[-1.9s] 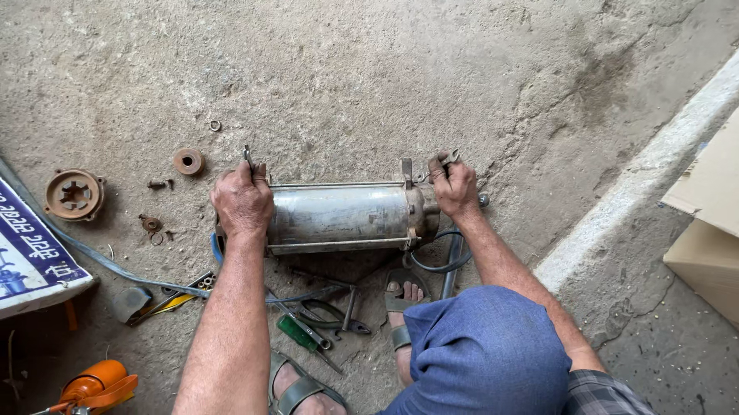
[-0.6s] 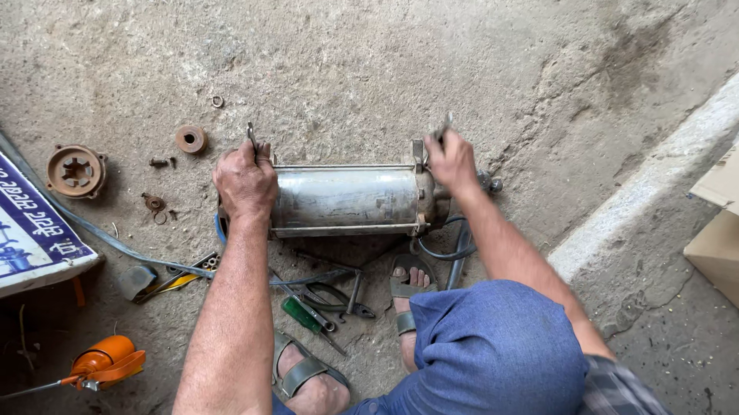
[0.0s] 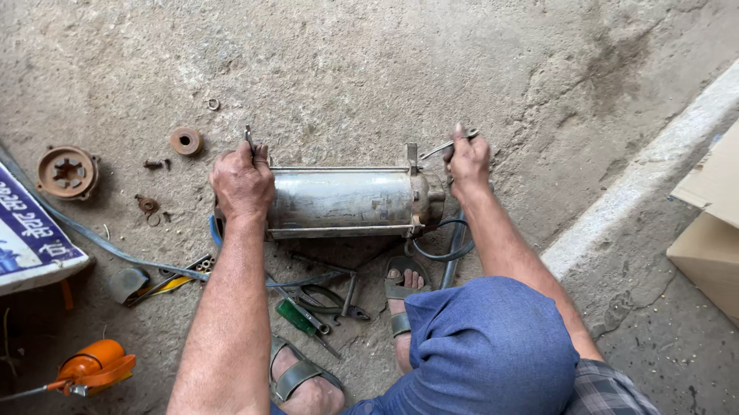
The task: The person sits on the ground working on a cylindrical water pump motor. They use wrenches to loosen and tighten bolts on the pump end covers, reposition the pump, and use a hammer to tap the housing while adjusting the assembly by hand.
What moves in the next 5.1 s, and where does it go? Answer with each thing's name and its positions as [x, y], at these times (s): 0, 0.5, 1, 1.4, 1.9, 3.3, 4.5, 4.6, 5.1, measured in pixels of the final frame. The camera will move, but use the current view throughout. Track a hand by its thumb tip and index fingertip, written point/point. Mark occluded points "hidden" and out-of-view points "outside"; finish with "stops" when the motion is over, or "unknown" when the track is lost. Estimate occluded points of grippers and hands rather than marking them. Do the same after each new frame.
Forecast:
shiny open-ended wrench: [447, 145] [434, 141] [437, 152] [434, 134] [444, 156] [445, 138] [433, 139] [445, 133] [448, 162]
right hand: [458, 123]/[453, 138] [427, 124]/[431, 140] [432, 141]/[435, 153] [435, 109]/[434, 132] [432, 149]/[434, 156] [445, 125]/[442, 141] [423, 128]/[426, 140] [434, 122]/[437, 135] [440, 153]/[441, 157]

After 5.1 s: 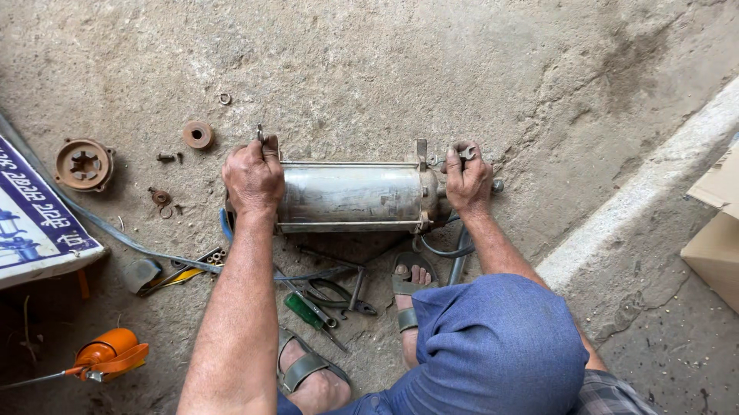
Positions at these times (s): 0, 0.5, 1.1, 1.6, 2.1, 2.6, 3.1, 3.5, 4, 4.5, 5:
shiny open-ended wrench: [457, 157] [437, 140] [437, 140] [448, 143] [449, 140] [455, 149] [448, 146] [452, 153] [464, 114] [437, 139] [448, 146]
right hand: [450, 148]/[450, 152] [440, 122]/[437, 136] [432, 122]/[439, 144] [438, 137]/[439, 150] [449, 124]/[450, 141] [464, 126]/[459, 142] [436, 142]/[443, 147] [437, 148]/[444, 152] [460, 91]/[461, 107] [435, 121]/[436, 142] [437, 138]/[436, 147]

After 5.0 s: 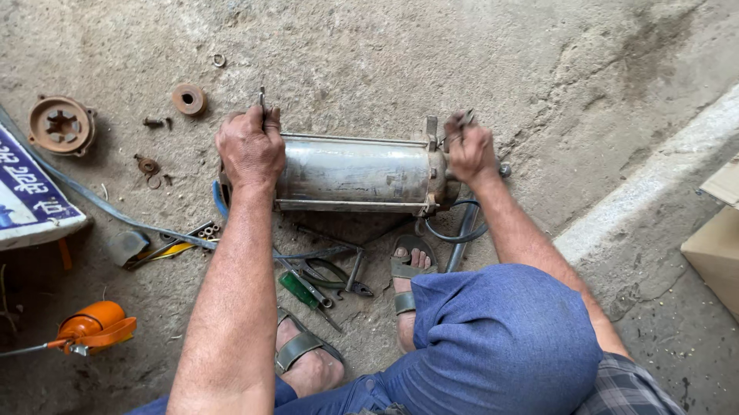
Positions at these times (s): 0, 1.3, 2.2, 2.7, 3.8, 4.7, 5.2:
shiny open-ended wrench: [458, 124] [456, 121] [450, 119] [458, 120] [467, 94] [462, 116] [458, 121]
right hand: [448, 114]/[445, 125] [449, 116]/[451, 125] [450, 98]/[447, 117] [449, 114]/[449, 128] [468, 72]/[466, 97] [465, 99]/[458, 119] [445, 113]/[448, 125]

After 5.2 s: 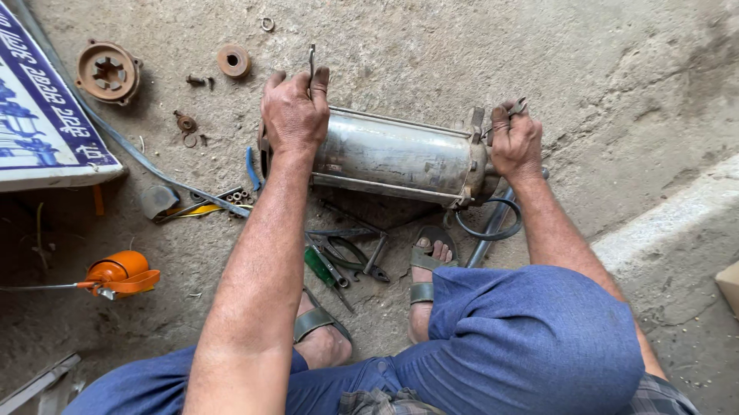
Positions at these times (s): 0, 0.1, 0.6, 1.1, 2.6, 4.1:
dark metal spanner: [312, 67] [311, 69] [312, 93] [317, 95] hidden hidden
shiny open-ended wrench: [506, 115] [505, 118] [506, 123] [514, 104] [512, 129] [508, 128]
left hand: [327, 66]/[314, 87] [322, 78]/[313, 87] [321, 27]/[316, 63] [307, 84]/[312, 122] [336, 18]/[328, 62] [331, 36]/[325, 86]
right hand: [494, 106]/[493, 119] [495, 106]/[494, 119] [499, 112]/[497, 127] [528, 71]/[513, 96] [514, 118]/[502, 134] [508, 114]/[498, 124]

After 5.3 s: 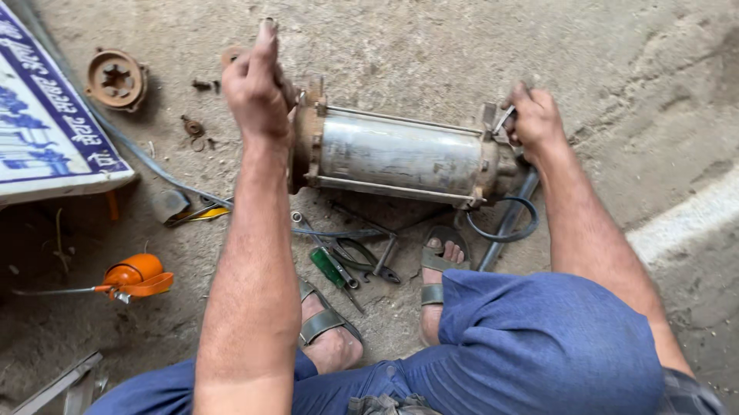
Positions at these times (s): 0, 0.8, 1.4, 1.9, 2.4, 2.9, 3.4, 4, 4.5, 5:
dark metal spanner: [281, 78] hidden hidden hidden hidden hidden hidden [324, 88] hidden hidden
shiny open-ended wrench: [506, 116] [535, 135] [518, 118] [515, 104] [517, 136] [519, 123] [508, 121] [509, 121] [525, 119] [509, 117]
left hand: [264, 37]/[272, 85] outside/[326, 43] [330, 8]/[321, 56] [328, 74]/[320, 109] [333, 63]/[322, 102] [337, 64]/[322, 100] [338, 73]/[322, 107] [330, 95]/[320, 121] [329, 79]/[319, 107] [333, 78]/[317, 106]
right hand: [516, 81]/[506, 105] [538, 123]/[526, 130] [513, 108]/[507, 125] [537, 66]/[517, 97] [511, 122]/[508, 126] [513, 105]/[518, 108] [537, 75]/[534, 81] [560, 35]/[539, 57] [597, 26]/[551, 49] [532, 65]/[516, 61]

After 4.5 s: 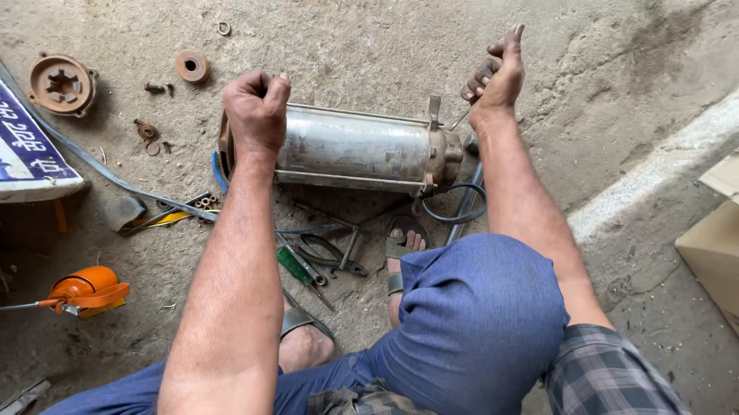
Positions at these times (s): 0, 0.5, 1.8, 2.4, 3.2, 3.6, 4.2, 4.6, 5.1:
dark metal spanner: hidden hidden hidden hidden [248, 99] hidden hidden hidden [272, 118]
shiny open-ended wrench: [468, 112] [449, 107] [450, 103] [489, 97] [476, 202] [468, 212] [457, 198] [452, 202] [459, 190]
left hand: [280, 76]/[272, 103] [284, 76]/[270, 103] [284, 81]/[267, 101] [250, 133]/[249, 158] [255, 101]/[276, 135] [266, 69]/[279, 112] [272, 110]/[282, 153] [275, 96]/[283, 141] [287, 100]/[288, 140]
right hand: [518, 25]/[484, 48] [463, 58]/[451, 57] [457, 21]/[463, 38] [493, 71]/[505, 76] [494, 196]/[508, 192] [477, 205]/[492, 202] [465, 197]/[474, 190] [449, 213]/[466, 194] [453, 195]/[450, 187]

